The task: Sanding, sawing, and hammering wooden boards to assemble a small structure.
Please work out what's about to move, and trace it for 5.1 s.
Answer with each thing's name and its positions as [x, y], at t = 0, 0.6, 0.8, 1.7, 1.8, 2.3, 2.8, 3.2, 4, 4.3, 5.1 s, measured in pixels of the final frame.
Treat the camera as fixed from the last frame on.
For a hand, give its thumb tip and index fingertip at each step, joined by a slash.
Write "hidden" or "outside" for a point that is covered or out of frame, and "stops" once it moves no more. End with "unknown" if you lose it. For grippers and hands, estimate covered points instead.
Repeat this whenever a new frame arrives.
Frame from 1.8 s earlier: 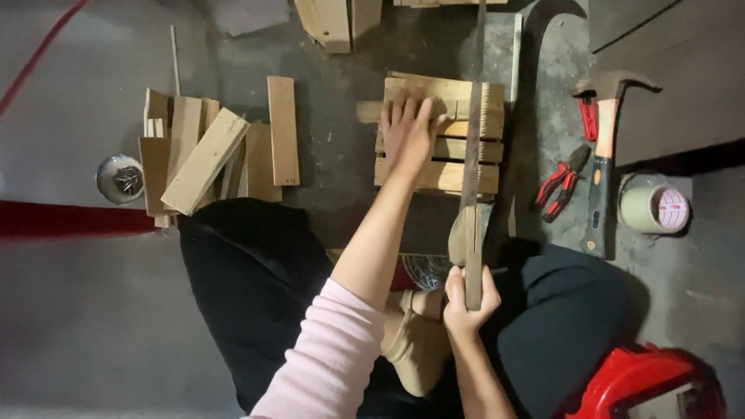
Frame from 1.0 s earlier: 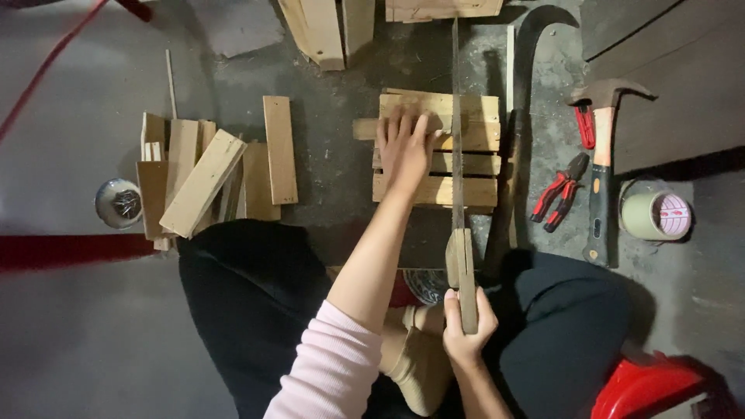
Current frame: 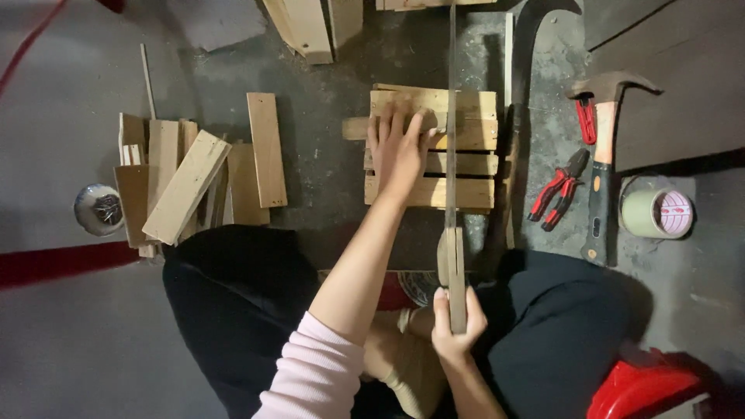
hand saw with wooden handle: [452, 169] [451, 162] [451, 153] [452, 157] [452, 157] [451, 151] [452, 147] [451, 145] [452, 151] [501, 164] [541, 120]
narrow dark wooden strip: [393, 128] [394, 127] [397, 128] [398, 127] [399, 127] [398, 127] [399, 124] [398, 125] [400, 127] [406, 127] [408, 128]
right hand: [441, 295]/[445, 294] [438, 284]/[439, 298] [438, 272]/[439, 288] [438, 276]/[437, 291] [439, 276]/[437, 291] [438, 274]/[438, 287] [437, 271]/[439, 285] [437, 266]/[440, 283] [436, 275]/[437, 288] [479, 303]/[492, 295] [522, 210]/[529, 222]

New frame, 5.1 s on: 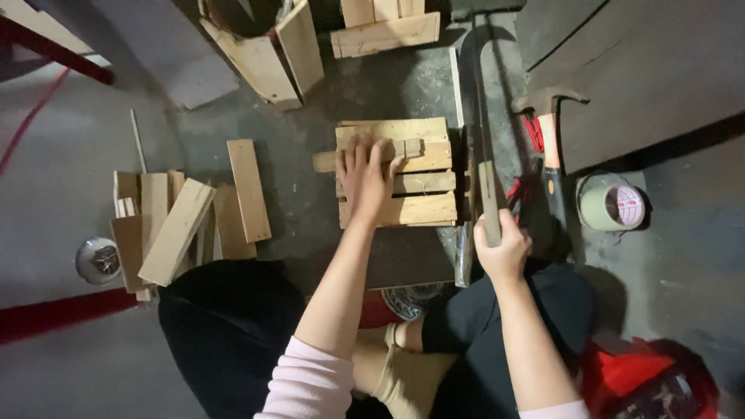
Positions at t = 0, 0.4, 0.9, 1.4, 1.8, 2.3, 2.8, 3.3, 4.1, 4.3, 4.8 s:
hand saw with wooden handle: [481, 134] [475, 136] [473, 144] [473, 135] [479, 140] [478, 142] [484, 145] [480, 143] [485, 148] [486, 153] [490, 155]
narrow dark wooden strip: [369, 155] [369, 156] [317, 155] [265, 188] [257, 187] [244, 178] [240, 180] hidden hidden hidden hidden
wooden panel with two cross battens: [384, 16] [384, 16] [384, 16] [384, 16] [384, 16] [384, 16] [384, 16] [384, 16] outside outside outside
left hand: [402, 158]/[386, 141] [403, 163]/[390, 142] [334, 138]/[338, 137] [268, 180]/[254, 183] [261, 183]/[243, 187] [255, 182]/[228, 178] [242, 181]/[221, 186] [296, 132]/[283, 112] outside outside outside
right hand: [480, 214]/[487, 225] [472, 219]/[480, 223] [469, 223]/[477, 227] [468, 225]/[479, 215] [485, 237]/[488, 221] [489, 247]/[494, 223] [498, 234]/[498, 227] [490, 239]/[495, 228] stops

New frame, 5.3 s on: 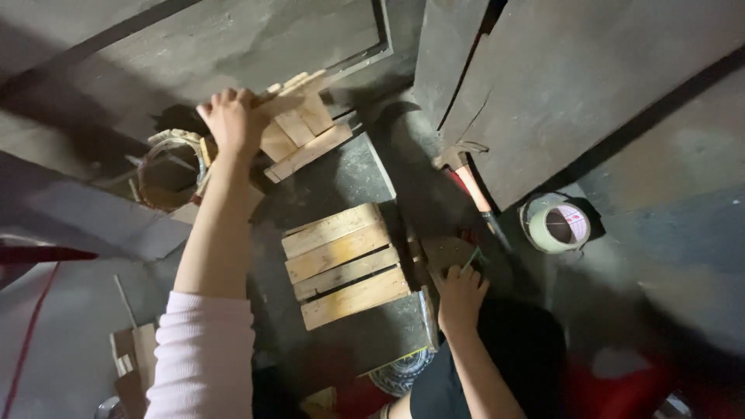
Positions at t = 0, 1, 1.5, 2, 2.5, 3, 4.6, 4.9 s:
hand saw with wooden handle: [427, 213] [418, 202] [424, 199] [425, 198] [429, 202] [420, 210] stops
wooden panel with two cross battens: [293, 125] [344, 271] [348, 259] [338, 271] stops
left hand: [268, 121]/[251, 101] [311, 246]/[310, 235] [316, 222]/[310, 210] [287, 329]/[288, 318] [262, 333]/[262, 324] [319, 328]/[308, 314] [358, 387]/[344, 389] outside
right hand: [449, 287]/[456, 276] [455, 272]/[460, 269] [448, 276]/[462, 269] [451, 276]/[464, 268] [464, 296]/[466, 271] [458, 293]/[455, 282] [502, 243]/[516, 224] [501, 241]/[518, 235]

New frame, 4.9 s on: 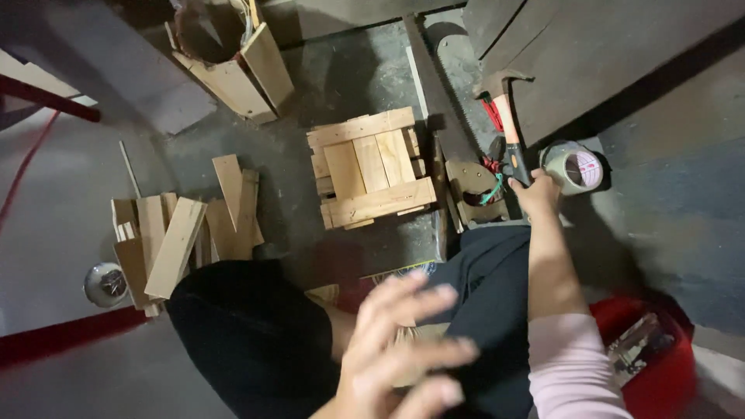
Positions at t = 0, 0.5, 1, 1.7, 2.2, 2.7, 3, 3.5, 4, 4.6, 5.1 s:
claw hammer: [512, 143] [520, 135] [504, 127] [405, 214] [404, 202] [399, 190] [399, 190] [381, 195] [383, 203] [390, 199] [390, 200]
right hand: [513, 182]/[529, 181] [525, 176]/[534, 176] [493, 178]/[515, 173] [404, 256]/[408, 260] [394, 240]/[400, 252] [395, 227]/[402, 234] [397, 227]/[402, 239] [382, 233]/[390, 240] [381, 235]/[393, 240] [400, 220]/[395, 246] [401, 219]/[398, 246]

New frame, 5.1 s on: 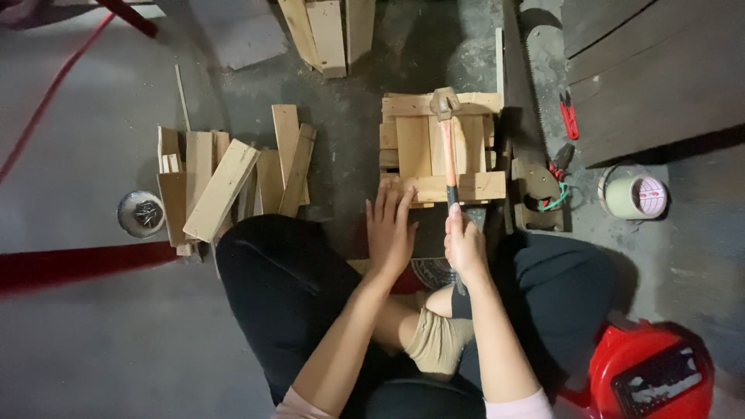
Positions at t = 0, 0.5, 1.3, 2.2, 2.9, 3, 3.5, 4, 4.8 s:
claw hammer: [452, 186] [491, 185] [502, 205] [459, 275] [449, 281] [448, 280] [444, 281] [465, 280] [477, 284]
left hand: [419, 221]/[412, 186] [421, 222]/[413, 187] [419, 216]/[411, 185] [412, 224]/[410, 187] [415, 226]/[399, 184] [415, 226]/[400, 185] [414, 227]/[400, 185] [407, 225]/[416, 188] [404, 227]/[414, 188]
right hand: [460, 208]/[447, 235] [495, 207]/[471, 232] [509, 231]/[478, 255] [464, 300]/[450, 319] [443, 313]/[446, 314] [441, 313]/[443, 311] [438, 314]/[438, 309] [449, 313]/[451, 310] [456, 312]/[456, 313]

